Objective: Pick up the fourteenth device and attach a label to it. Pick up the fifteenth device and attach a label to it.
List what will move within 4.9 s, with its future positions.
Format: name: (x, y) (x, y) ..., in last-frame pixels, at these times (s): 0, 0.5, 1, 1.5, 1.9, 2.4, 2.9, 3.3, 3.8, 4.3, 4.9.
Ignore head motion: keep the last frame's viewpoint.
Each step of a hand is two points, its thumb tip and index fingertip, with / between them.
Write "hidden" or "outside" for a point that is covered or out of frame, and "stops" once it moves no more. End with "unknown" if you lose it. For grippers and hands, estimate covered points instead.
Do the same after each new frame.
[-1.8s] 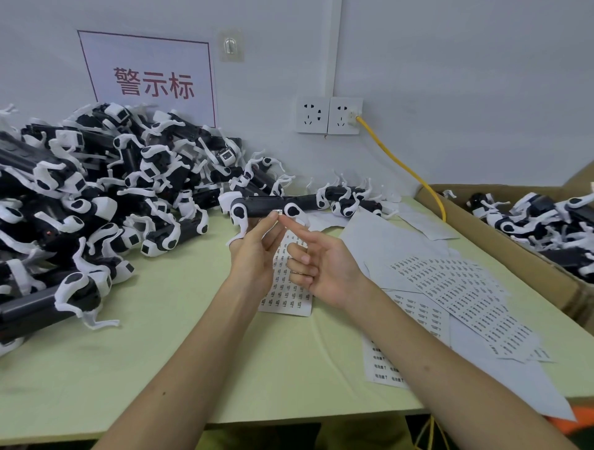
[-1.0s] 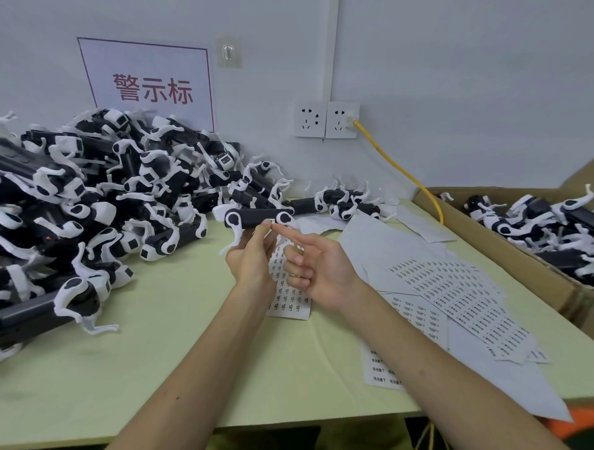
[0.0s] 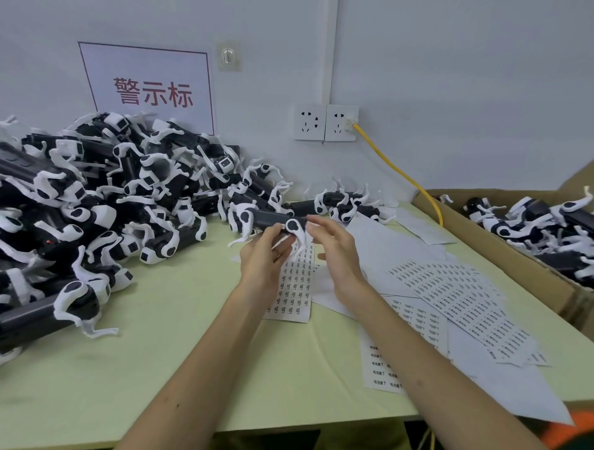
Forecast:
black and white toy robot dog: (268, 223) (271, 222) (502, 160) hidden hidden hidden hidden hidden hidden hidden hidden
black and white toy robot dog: (175, 240) (175, 240) (175, 240) (177, 234) (202, 244) (264, 259) (297, 237) (285, 227) (283, 227) (283, 232) (292, 255)
left hand: (281, 228)/(286, 226) (286, 228)/(291, 235) (285, 243)/(296, 238) (202, 245)/(188, 216) (190, 244)/(206, 229) (248, 244)/(257, 227) (277, 251)/(278, 229) (262, 227)/(261, 236) (244, 205)/(274, 229) (277, 230)/(277, 228) (289, 246)/(301, 250)
right hand: (308, 226)/(304, 219) (296, 226)/(294, 227) (445, 204)/(419, 200) (390, 211)/(376, 209) (377, 213)/(367, 214) (291, 253)/(289, 220) (315, 227)/(329, 212) (315, 226)/(312, 233) (310, 224)/(294, 235) (290, 243)/(288, 238) (289, 234)/(302, 257)

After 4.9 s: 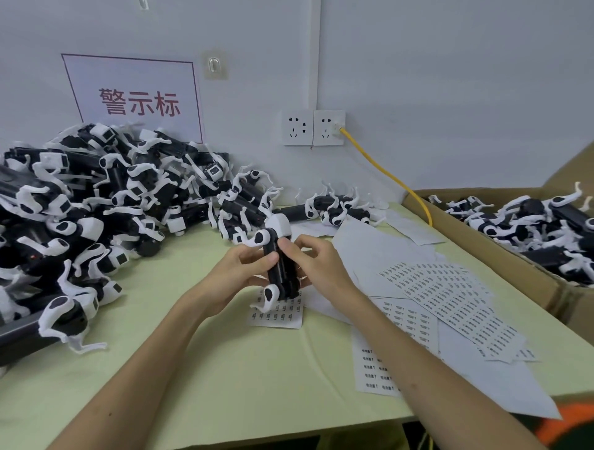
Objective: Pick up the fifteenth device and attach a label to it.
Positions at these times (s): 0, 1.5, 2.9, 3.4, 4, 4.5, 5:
black and white toy robot dog: (280, 262) (234, 238) (247, 246) (247, 243) (263, 256) (257, 251) (262, 252)
narrow white label sheet: (279, 288) (291, 299) (298, 311) (300, 313) (305, 316) (300, 317) (286, 325)
left hand: (278, 252)/(291, 255) (225, 218)/(256, 231) (242, 226)/(267, 239) (240, 222)/(269, 232) (260, 230)/(283, 245) (251, 225)/(275, 244) (257, 227)/(281, 241)
right hand: (278, 240)/(292, 263) (273, 285)/(280, 258) (280, 279)/(276, 269) (272, 278)/(274, 275) (273, 271)/(274, 276) (270, 278)/(270, 278) (274, 275)/(270, 277)

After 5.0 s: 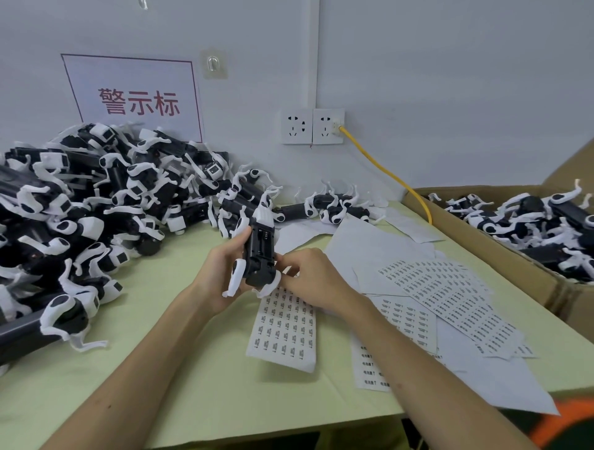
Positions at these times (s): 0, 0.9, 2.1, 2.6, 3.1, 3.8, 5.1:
black and white toy robot dog: (261, 251) (261, 251) (237, 236) (239, 234) (276, 256) (247, 224) (240, 218)
narrow white label sheet: (285, 323) (283, 325) (261, 307) stops
small white label sticker: hidden hidden (267, 260) (272, 254) (277, 242) (284, 223) (256, 224)
left hand: (256, 226)/(280, 239) (254, 227)/(277, 237) (234, 215)/(267, 226) (227, 212)/(260, 219) (268, 236)/(286, 243) (244, 220)/(253, 220) (255, 229)/(236, 217)
right hand: (274, 273)/(269, 275) (279, 259)/(280, 271) (270, 251)/(280, 259) (276, 249)/(279, 259) (278, 260)/(282, 268) (297, 228)/(287, 221) (263, 263)/(249, 228)

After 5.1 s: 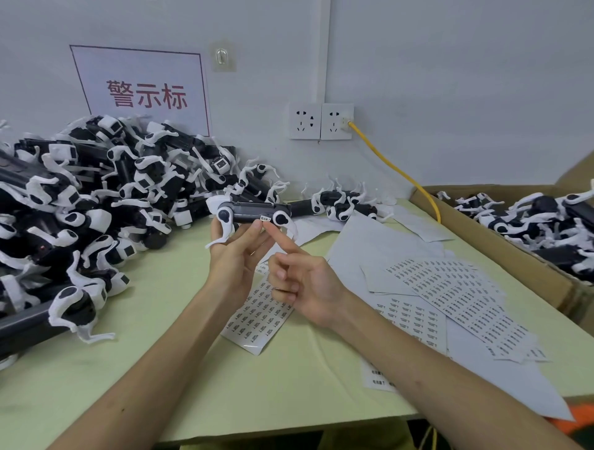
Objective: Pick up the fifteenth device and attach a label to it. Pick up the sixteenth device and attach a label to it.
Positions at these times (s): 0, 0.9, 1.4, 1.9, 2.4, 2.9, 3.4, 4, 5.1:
black and white toy robot dog: (249, 212) (246, 213) (242, 217) (251, 216) (259, 220) (327, 217) (572, 207) (572, 207) hidden
left hand: (263, 224)/(244, 212) (262, 224)/(235, 207) (255, 222)/(227, 209) (261, 225)/(247, 222) (268, 227)/(252, 211) (261, 240)/(258, 224) (254, 240)/(259, 231) (176, 239)/(124, 213) (144, 240)/(94, 233)
right hand: (271, 259)/(257, 224) (269, 260)/(257, 226) (268, 259)/(253, 229) (303, 220)/(300, 211) (278, 232)/(280, 226) (342, 207)/(336, 223) (424, 194)/(406, 188) (390, 201)/(373, 201) (385, 205)/(372, 205)

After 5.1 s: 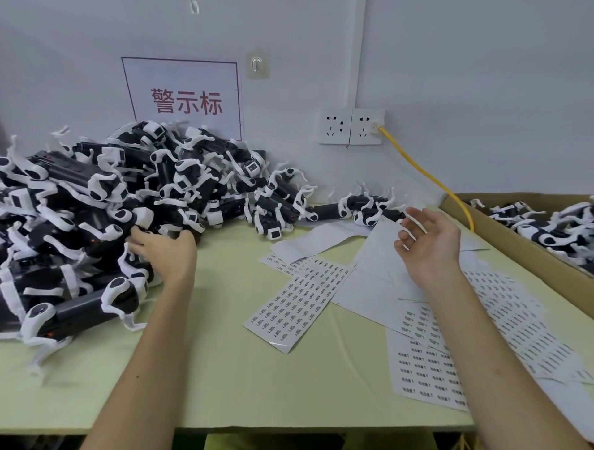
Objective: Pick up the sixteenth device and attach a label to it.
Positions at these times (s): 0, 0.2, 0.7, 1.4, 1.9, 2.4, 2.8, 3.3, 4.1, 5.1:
black and white toy robot dog: hidden hidden (145, 228) (209, 237) (211, 228) (194, 190) (231, 192) (302, 213) (310, 230) (334, 248)
black and white toy robot dog: (119, 276) (119, 276) (153, 277) (222, 270) stops
left hand: (181, 238)/(138, 229) (187, 235)/(138, 229) (221, 243)/(197, 233) (299, 249)/(308, 241) (225, 231)/(207, 212) (202, 196)/(175, 193) (222, 186)/(198, 196) (289, 218)/(282, 213) (298, 221)/(316, 229) (326, 252)/(335, 253)
right hand: (418, 211)/(403, 211) (418, 213)/(404, 212) (413, 212)/(401, 213) (410, 215)/(399, 217) (404, 217)/(395, 218) (403, 218)/(395, 219) (394, 209)/(387, 209) (319, 247)/(331, 213) (317, 250)/(318, 228) (334, 227)/(328, 237)

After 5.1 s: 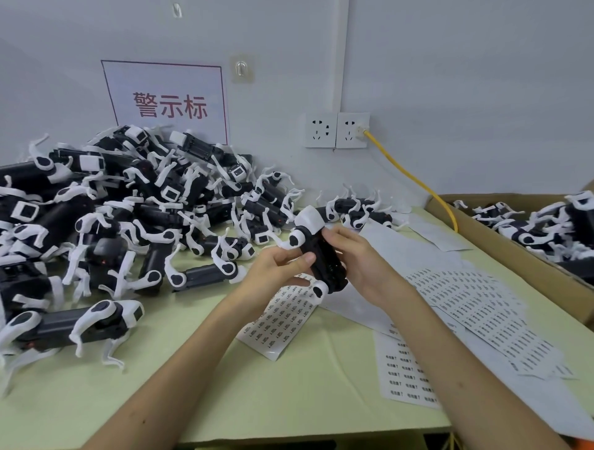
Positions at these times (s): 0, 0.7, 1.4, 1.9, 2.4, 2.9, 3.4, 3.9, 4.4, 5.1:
black and white toy robot dog: (320, 252) (284, 228) (284, 237) (282, 234) (291, 239) (296, 244) (295, 244) (295, 244) (295, 239) (303, 246)
narrow white label sheet: (286, 309) (286, 309) (282, 313) (293, 316) (292, 318) (289, 327) (287, 327) (282, 319) stops
small white label sticker: hidden hidden hidden hidden hidden hidden (325, 269) (317, 253) (314, 254) hidden
left hand: (313, 256)/(322, 257) (273, 223)/(297, 229) (273, 224)/(300, 239) (271, 221)/(300, 232) (276, 223)/(304, 231) (283, 227)/(308, 238) (285, 229)/(310, 242) (288, 229)/(302, 242) (283, 227)/(308, 245) (293, 232)/(317, 244)
right hand: (320, 231)/(315, 241) (320, 235)/(313, 236) (324, 263)/(314, 248) (299, 270)/(303, 261) (304, 272)/(307, 270) (310, 272)/(309, 275) (301, 281)/(305, 274) (325, 253)/(324, 257) (306, 270)/(302, 255) (318, 271)/(306, 263)

